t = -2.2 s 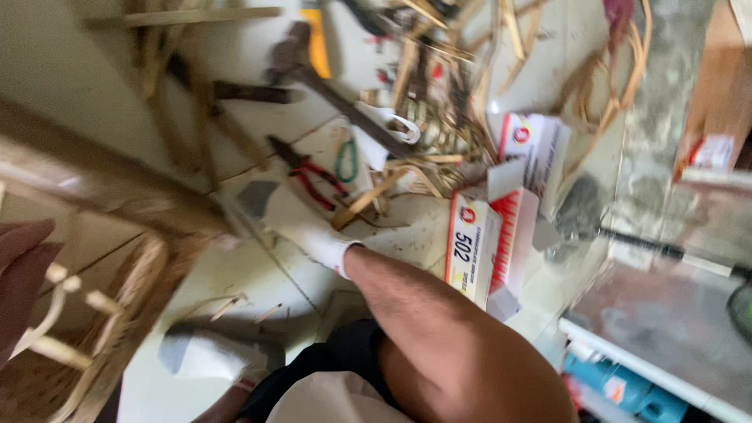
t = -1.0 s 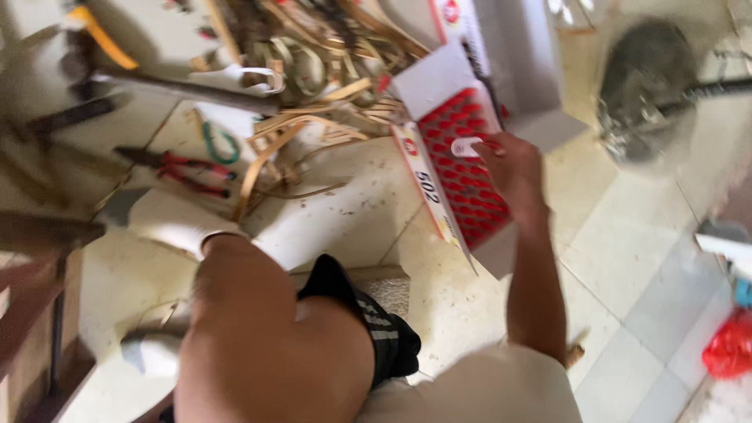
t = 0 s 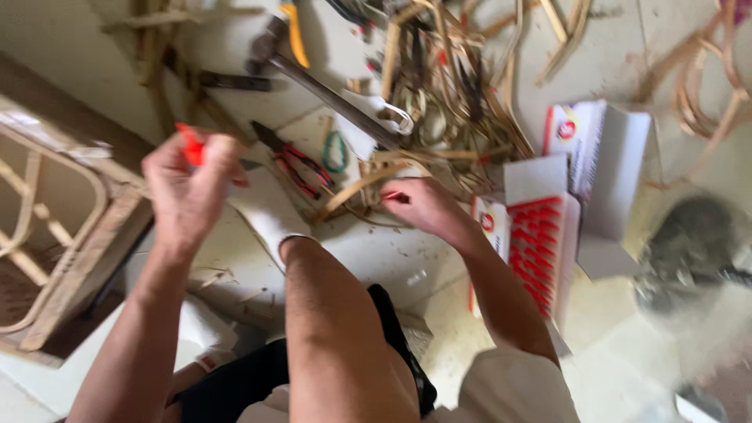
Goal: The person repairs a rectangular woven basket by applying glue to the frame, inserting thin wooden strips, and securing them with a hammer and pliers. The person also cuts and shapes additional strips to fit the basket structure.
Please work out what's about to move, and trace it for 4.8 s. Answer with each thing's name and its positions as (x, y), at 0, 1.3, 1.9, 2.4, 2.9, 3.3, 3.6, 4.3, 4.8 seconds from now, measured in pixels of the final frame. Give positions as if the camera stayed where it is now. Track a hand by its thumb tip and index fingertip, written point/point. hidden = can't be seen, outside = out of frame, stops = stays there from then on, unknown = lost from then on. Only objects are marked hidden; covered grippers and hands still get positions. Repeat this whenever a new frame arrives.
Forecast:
glue bottle with red nozzle: (197, 150) (166, 181) (63, 220) (243, 184) (144, 203) (21, 217) (8, 262) (195, 237) (195, 237)
large brass-handled scissors: (423, 103) hidden (458, 78) (319, 200) (291, 146) (372, 69) (382, 94) (187, 115) outside
left hand: (227, 140)/(234, 150) (105, 155)/(199, 154) outside/(81, 153) (289, 190)/(246, 145) (179, 171)/(143, 146) (19, 203)/outside (37, 229)/outside (209, 238)/(126, 251) outside
right hand: (387, 202)/(385, 195) (455, 139)/(476, 123) (524, 82)/(458, 91) (288, 214)/(283, 152) (281, 134)/(277, 132) (333, 129)/(333, 124) (344, 149)/(348, 112) (202, 173)/(208, 110) outside

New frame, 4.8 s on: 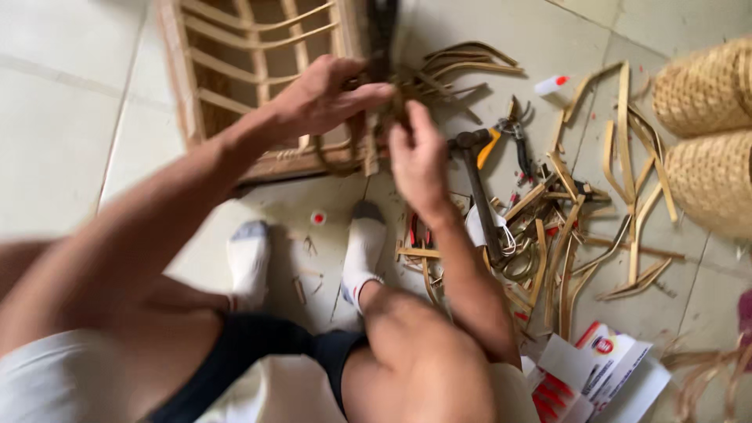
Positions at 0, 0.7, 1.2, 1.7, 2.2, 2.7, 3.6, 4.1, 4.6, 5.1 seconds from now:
large brass-handled scissors: (376, 94) (339, 101) (328, 122) (303, 212) (314, 137) (312, 118) (335, 155) (336, 172) (333, 170) (330, 175)
dark-bladed knife with wooden handle: (416, 124) (416, 124) (416, 124) (416, 124) (416, 124) (444, 136) (411, 209) (391, 207) stops
left hand: (385, 93)/(375, 102) (354, 119)/(331, 144) (326, 142)/(322, 178) (310, 191)/(290, 214) (291, 140)/(297, 166) (292, 122)/(296, 149) (311, 155)/(311, 171) (314, 178)/(321, 187) (321, 189)/(332, 198) (307, 178)/(316, 199)
right hand: (390, 118)/(391, 96) (362, 148)/(373, 124) (361, 159)/(364, 175) (361, 239)/(376, 263) (414, 148)/(415, 147) (431, 157)/(444, 149) (396, 191)/(382, 170) (369, 190)/(357, 164) (368, 191)/(348, 166) (372, 207)/(365, 167)

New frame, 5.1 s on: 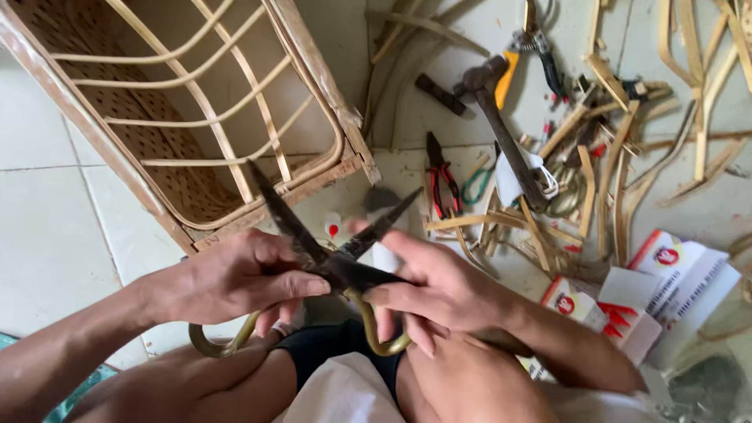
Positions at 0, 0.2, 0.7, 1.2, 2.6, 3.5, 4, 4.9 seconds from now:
large brass-handled scissors: (331, 268) (334, 283) (329, 286) (314, 219) (342, 248) (344, 270) (324, 236) (361, 127)
dark-bladed knife with wooden handle: (411, 296) (404, 305) (399, 313) (460, 270) (429, 312) (450, 318) (503, 233) hidden
left hand: (308, 293)/(326, 297) (316, 310)/(329, 312) (299, 309)/(316, 306) (294, 231)/(303, 252) (329, 275)/(334, 283) (337, 290)/(342, 300) (321, 255)/(328, 264) (379, 131)/(376, 142)
right hand: (390, 297)/(365, 235) (377, 302)/(344, 289) (379, 309)/(349, 265) (424, 265)/(413, 213) (386, 276)/(356, 222) (403, 286)/(378, 247) (490, 200)/(500, 168) (371, 214)/(404, 144)

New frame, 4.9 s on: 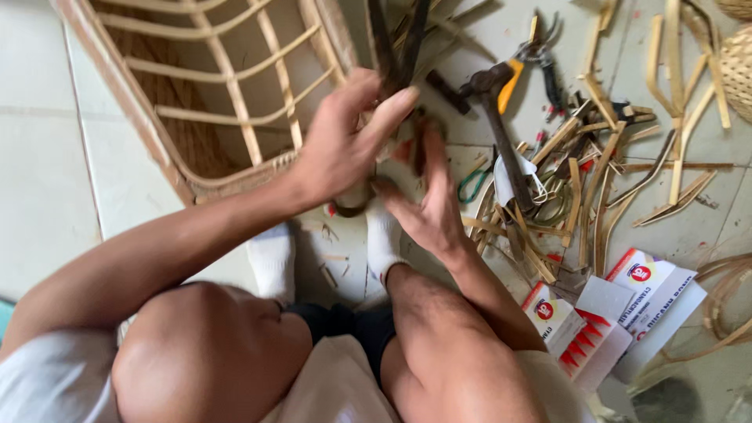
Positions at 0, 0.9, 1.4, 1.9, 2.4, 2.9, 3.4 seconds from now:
glue bottle with red nozzle: (330, 209) (337, 213) (338, 214) (320, 146) (299, 77) (260, 79) (238, 80)
large brass-handled scissors: (385, 100) (475, 190) (511, 198) (464, 162) (409, 105) (421, 122) (447, 176)
left hand: (409, 103)/(399, 117) (399, 194)/(397, 167) (352, 211)/(358, 192) (344, 159)/(352, 123) (339, 110)/(335, 39) (285, 77)/(296, 49) (272, 69)/(276, 25)
right hand: (380, 192)/(421, 126) (451, 171)/(469, 162) (476, 196)/(500, 172) (399, 199)/(408, 178) (323, 180)/(310, 163) (389, 203)/(390, 171) (403, 193)/(431, 152)

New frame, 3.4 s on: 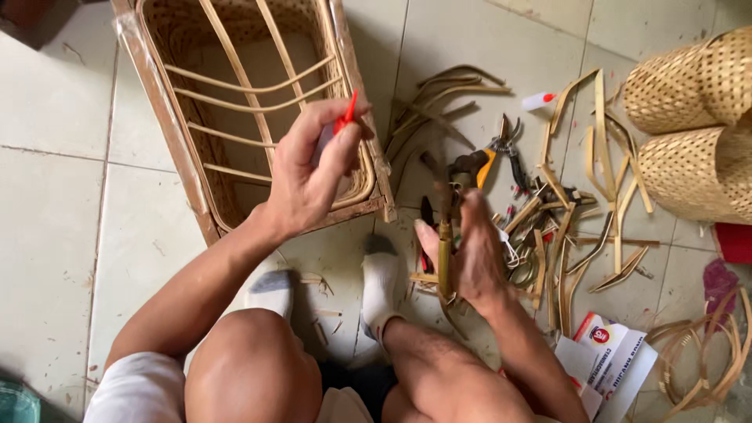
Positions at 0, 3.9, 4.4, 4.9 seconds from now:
large brass-handled scissors: (445, 223) (499, 249) stops
right hand: (423, 229)/(446, 198) (555, 378)/(555, 381) (542, 366)/(546, 377) (665, 354)/(667, 356)

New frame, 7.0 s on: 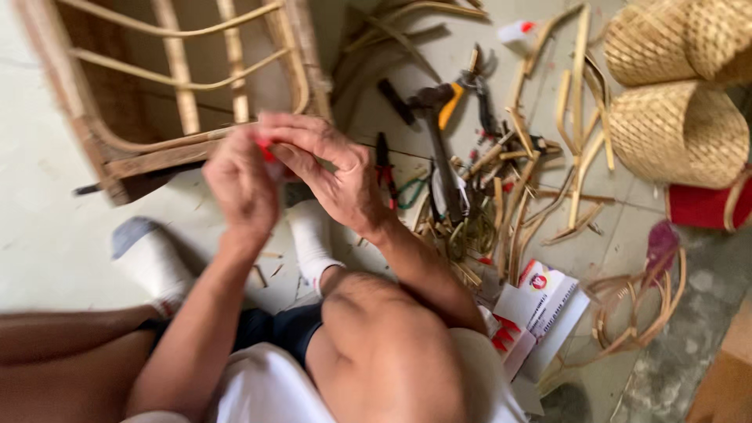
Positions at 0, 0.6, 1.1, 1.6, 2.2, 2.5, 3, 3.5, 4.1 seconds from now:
glue bottle with red nozzle: (270, 159) (287, 137) (305, 145) (319, 162) (308, 176) (295, 184) (302, 202) (299, 195) (288, 186)
thin white applicator tube: hidden (262, 77) (280, 80) (304, 86) (308, 116) (291, 107) (302, 119) (293, 109) (278, 113)
small green-handled scissors: (411, 192) (411, 192) (411, 192) (411, 192) (436, 213) (464, 217) (341, 219) (336, 207) (417, 199)
white face mask: (447, 193) (447, 193) (472, 195) (478, 208) stops
left hand: (240, 129)/(275, 139) (271, 102)/(294, 90) (282, 122)/(308, 130) (305, 134)/(327, 130) (299, 138)/(320, 106) (283, 138)/(303, 113) (293, 157)/(287, 93) (288, 155)/(282, 98) (277, 141)/(288, 92)
right hand: (284, 155)/(277, 134) (372, 221)/(382, 211) (480, 204)/(479, 202) (421, 203)/(450, 196) (427, 211)/(437, 212) (450, 197)/(458, 189) (304, 198)/(348, 161) (306, 194)/(353, 167) (405, 182)/(410, 173)

